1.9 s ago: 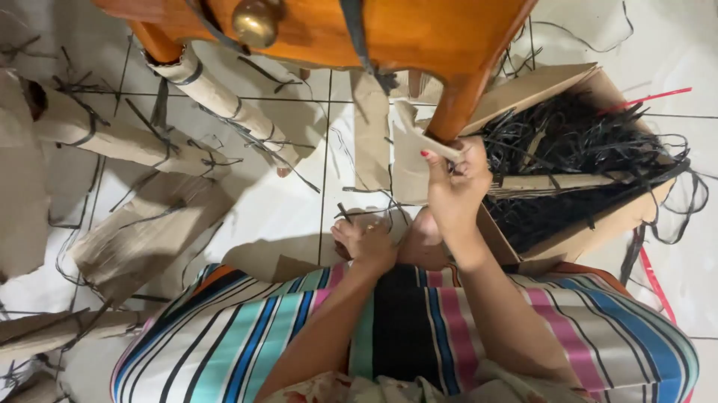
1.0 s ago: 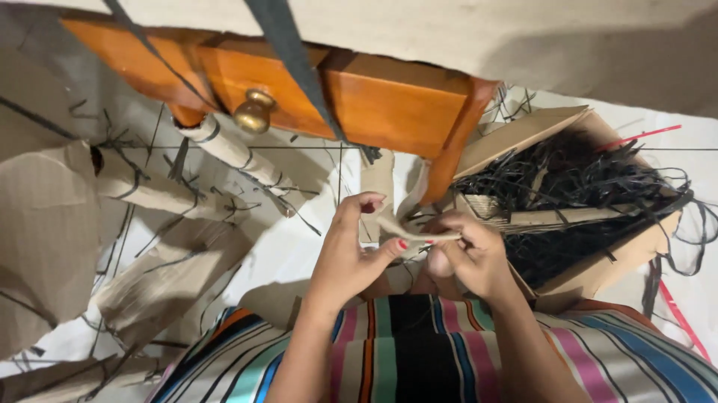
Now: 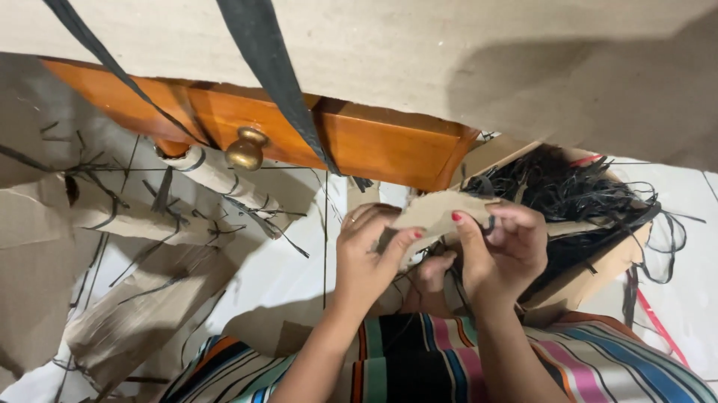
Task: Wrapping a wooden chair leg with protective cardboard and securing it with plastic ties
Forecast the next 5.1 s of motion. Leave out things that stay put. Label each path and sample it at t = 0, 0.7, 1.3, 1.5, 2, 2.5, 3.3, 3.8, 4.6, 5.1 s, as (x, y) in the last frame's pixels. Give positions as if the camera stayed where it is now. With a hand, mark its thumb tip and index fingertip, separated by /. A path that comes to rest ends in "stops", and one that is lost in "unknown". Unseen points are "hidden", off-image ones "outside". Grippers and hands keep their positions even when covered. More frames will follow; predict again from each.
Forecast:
brown cardboard sheet: (438, 217) (437, 199) (431, 200) (436, 201) (437, 201) (431, 199) (424, 191) (420, 193) stops
black plastic tie: hidden hidden (476, 203) (484, 188) (499, 178) (465, 178) (407, 179) (402, 199) (385, 208) (422, 219)
left hand: (423, 230)/(412, 219) (420, 212)/(434, 212) (435, 213)/(410, 201) (440, 210)/(416, 206) (444, 209)/(421, 212) (440, 210)/(416, 209) (395, 196)/(398, 186) (395, 202)/(392, 184) (370, 211)/(384, 216) (424, 244)/(445, 247)
right hand: (456, 216)/(492, 216) (468, 210)/(477, 203) (513, 212)/(518, 216) (523, 204)/(531, 226) (525, 200)/(527, 222) (448, 203)/(445, 182) (408, 188)/(418, 177) (413, 186)/(422, 168) (395, 182)/(414, 173) (386, 183)/(430, 159)

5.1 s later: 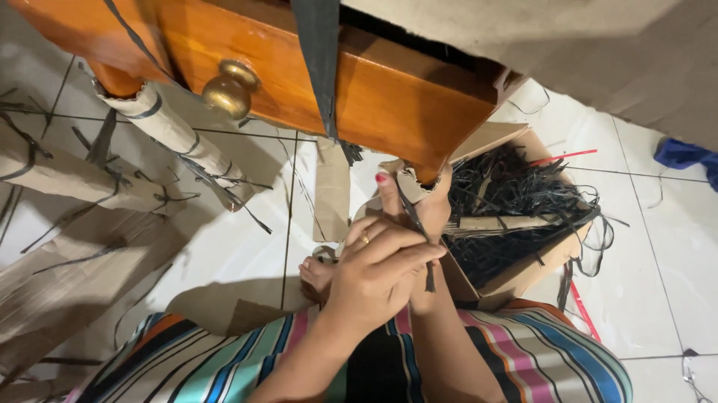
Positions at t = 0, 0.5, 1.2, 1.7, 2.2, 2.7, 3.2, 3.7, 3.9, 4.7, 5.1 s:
black plastic tie: (413, 215) (442, 233) (438, 204) (435, 213) (440, 229) (443, 221) (443, 216) (423, 210) (416, 209) (413, 212) (418, 215)
left hand: (422, 246)/(443, 250) (398, 231)/(423, 204) (422, 216)/(428, 204) (424, 217)/(428, 211) (420, 213)/(432, 213) (429, 215)/(438, 208) (438, 239)/(440, 205) (422, 215)/(421, 217) (415, 209)/(423, 209) (414, 238)/(416, 243) (405, 237)/(410, 240)
right hand: (371, 171)/(421, 150) (412, 198)/(420, 174) (450, 199)/(443, 195) (449, 220)/(443, 197) (418, 218)/(430, 211) (428, 214)/(435, 218) (421, 215)/(428, 222) (432, 214)/(430, 223) (426, 217)/(429, 219) (420, 209)/(426, 207) (432, 233)/(414, 211)

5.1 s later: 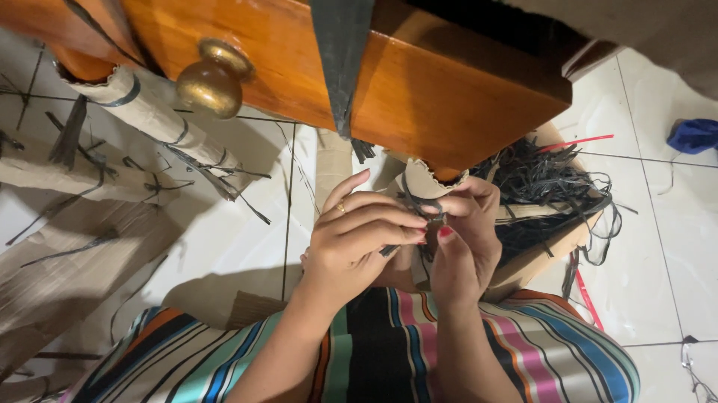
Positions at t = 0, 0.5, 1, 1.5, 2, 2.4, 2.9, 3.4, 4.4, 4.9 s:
black plastic tie: (429, 213) (420, 212) (421, 209) (413, 202) (417, 204) (435, 210) (435, 214) (425, 189) (438, 189) (416, 194)
left hand: (414, 235)/(420, 239) (387, 196)/(387, 215) (388, 199)/(371, 202) (356, 199)/(365, 166) (405, 208)/(401, 212) (407, 202)/(408, 210) (417, 221)/(431, 207) (428, 203)/(428, 203) (411, 205)/(421, 196) (410, 203)/(389, 188)
right hand: (444, 232)/(424, 208) (441, 235)/(441, 233) (454, 247)/(436, 239) (459, 189)/(441, 201) (443, 198)/(440, 203) (466, 241)/(478, 248) (442, 246)/(450, 253) (444, 206)/(434, 220) (444, 198)/(430, 211) (437, 202)/(426, 206)

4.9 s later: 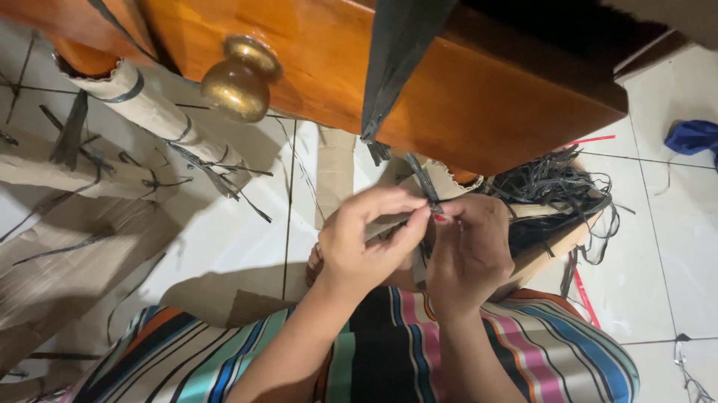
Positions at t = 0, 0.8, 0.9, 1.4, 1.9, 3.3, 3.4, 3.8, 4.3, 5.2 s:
black plastic tie: (430, 193) (433, 200) (430, 201) (426, 200) (426, 202) (425, 178) stops
black plastic tie: hidden hidden hidden hidden hidden (384, 259) (389, 252) (430, 234) hidden hidden
left hand: (425, 202)/(406, 186) (421, 221)/(401, 166) (422, 220)/(393, 162) (421, 225)/(395, 161) (414, 229)/(375, 208) (374, 273)/(374, 270) (370, 259)/(384, 255) (365, 252)/(403, 242) (394, 234)/(389, 189) (403, 199)/(404, 161)
right hand: (450, 201)/(440, 205) (432, 220)/(434, 220) (432, 218)/(433, 218) (430, 222)/(429, 221) (440, 221)/(439, 214) (394, 261)/(386, 258) (396, 258)/(394, 258) (465, 240)/(458, 240) (482, 209)/(477, 197) (409, 207)/(414, 193)

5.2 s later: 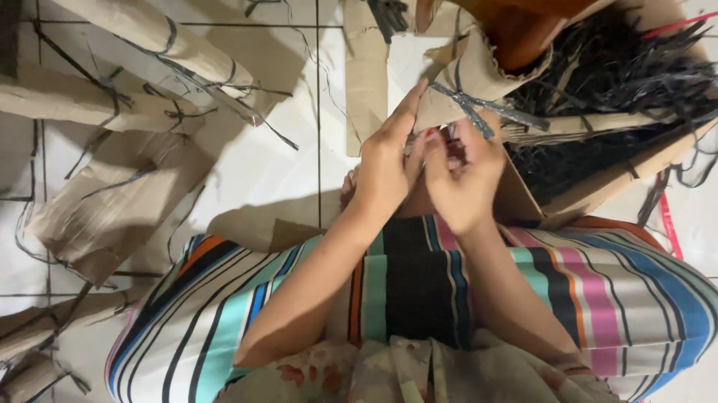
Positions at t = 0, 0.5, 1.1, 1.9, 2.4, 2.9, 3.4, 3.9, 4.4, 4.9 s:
black plastic tie: hidden (369, 88) (380, 137) (420, 147) (412, 158) (400, 145) (401, 120) (407, 123) (410, 127) (403, 144)
left hand: (427, 128)/(424, 81) (390, 112)/(397, 76) (400, 128)/(395, 120) (417, 138)/(411, 137) (418, 139)/(423, 146) (410, 141)/(411, 149) (403, 127)/(397, 100) (390, 146)/(381, 103) (405, 149)/(407, 144) (383, 158)/(409, 149)
right hand: (434, 136)/(438, 120) (398, 128)/(407, 118) (403, 128)/(424, 132) (412, 170)/(405, 170) (402, 176)/(396, 175) (411, 158)/(414, 149) (425, 146)/(403, 148) (422, 149)/(410, 152) (425, 153)/(413, 153) (419, 155)/(405, 155)

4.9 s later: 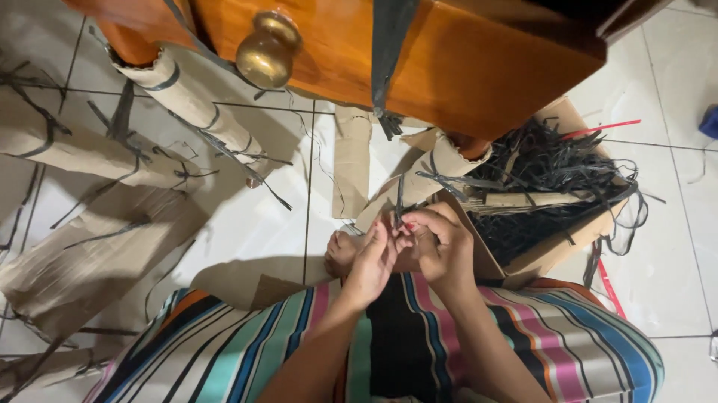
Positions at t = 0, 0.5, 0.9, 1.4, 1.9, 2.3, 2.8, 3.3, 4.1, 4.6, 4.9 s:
black plastic tie: (398, 210) (397, 210) (398, 213) (397, 207) (395, 192) (395, 189) (402, 194) (413, 205) (418, 207) (410, 204) (419, 209)
left hand: (380, 222)/(402, 214) (377, 222)/(387, 234) (395, 225)/(396, 221) (366, 195)/(373, 212) (352, 185)/(358, 193) (352, 188)/(360, 197) (387, 188)/(390, 207) (402, 206)/(401, 205) (420, 204)/(414, 195) (417, 208)/(413, 196) (414, 210)/(411, 198)
right hand: (414, 221)/(402, 220) (414, 218)/(401, 219) (409, 225)/(395, 229) (430, 213)/(417, 210) (436, 193)/(443, 199) (430, 186)/(440, 189) (432, 192)/(446, 186) (435, 195)/(446, 192) (404, 230)/(401, 226) (414, 216)/(413, 205) (422, 217)/(418, 214)

